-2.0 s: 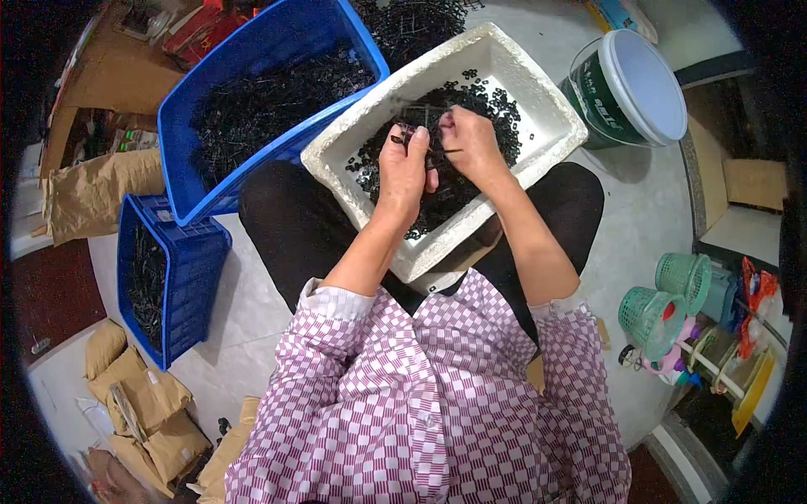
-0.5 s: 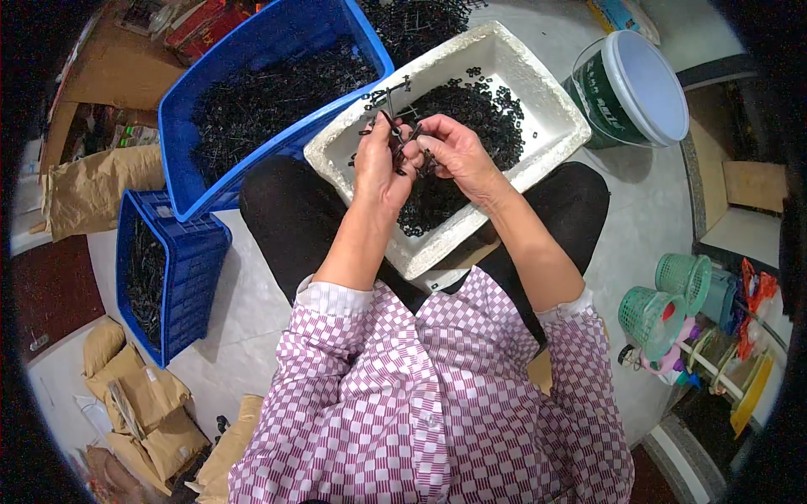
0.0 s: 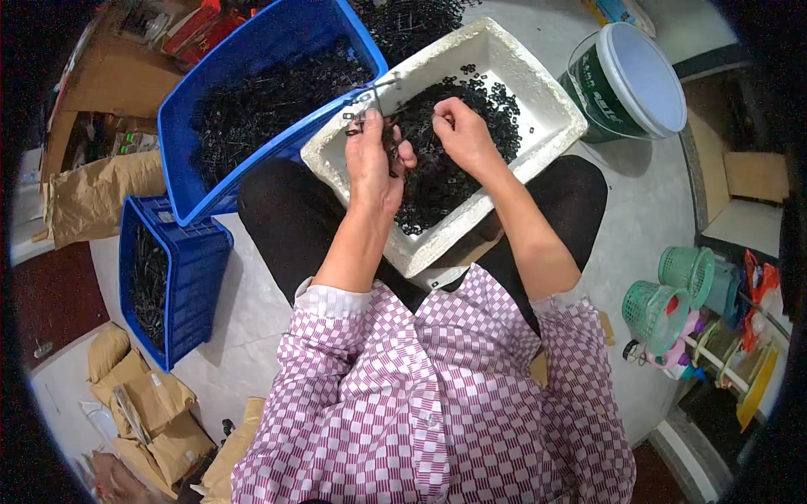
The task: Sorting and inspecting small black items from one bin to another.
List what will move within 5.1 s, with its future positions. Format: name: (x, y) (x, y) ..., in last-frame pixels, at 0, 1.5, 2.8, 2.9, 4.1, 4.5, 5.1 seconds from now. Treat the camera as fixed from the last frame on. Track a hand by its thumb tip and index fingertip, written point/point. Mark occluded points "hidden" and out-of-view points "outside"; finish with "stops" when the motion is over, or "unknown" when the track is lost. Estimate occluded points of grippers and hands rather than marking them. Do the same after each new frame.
bunch of black plastic sprues: (382, 122) (365, 122) (444, 104) (431, 113) (424, 125) (433, 141) (442, 155)
left hand: (373, 109)/(391, 123) (336, 111)/(358, 115) (453, 130)/(454, 127) (448, 123)/(454, 120) (408, 115)/(424, 121) (422, 127)/(427, 133) (440, 145)/(443, 152)
right hand: (434, 119)/(438, 111) (412, 142)/(405, 142) (502, 100)/(495, 101) (487, 108)/(480, 108) (449, 115)/(444, 124) (462, 106)/(455, 113) (459, 95)/(455, 99)

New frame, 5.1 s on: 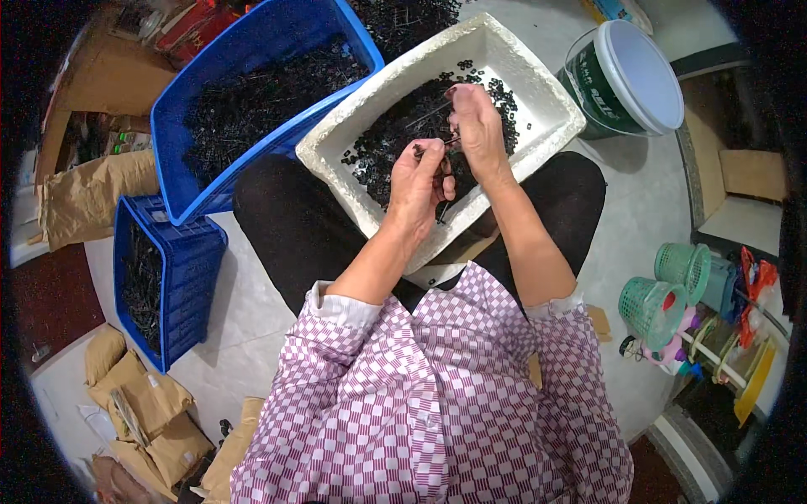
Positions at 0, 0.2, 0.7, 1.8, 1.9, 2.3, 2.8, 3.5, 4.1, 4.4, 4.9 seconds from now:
bunch of black plastic sprues: (440, 151) (445, 154) (423, 148) (430, 155) (437, 156) (413, 148) (418, 148) (405, 131) (402, 119) (413, 96) (424, 103)
left hand: (439, 141)/(441, 149) (447, 145)/(447, 152) (424, 138)/(427, 145) (437, 147)/(435, 157) (449, 153)/(446, 161) (411, 129)/(412, 137) (419, 136)/(420, 144) (402, 127)/(406, 134) (396, 115)/(401, 124) (406, 85)/(412, 98) (419, 91)/(420, 101)
right hand: (458, 91)/(453, 96) (460, 91)/(456, 97) (483, 87)/(476, 94) (445, 103)/(444, 117) (457, 94)/(454, 108) (473, 92)/(464, 102) (472, 92)/(464, 101) (458, 101)/(450, 108) (418, 125)/(413, 125) (438, 101)/(435, 103) (461, 90)/(455, 97)

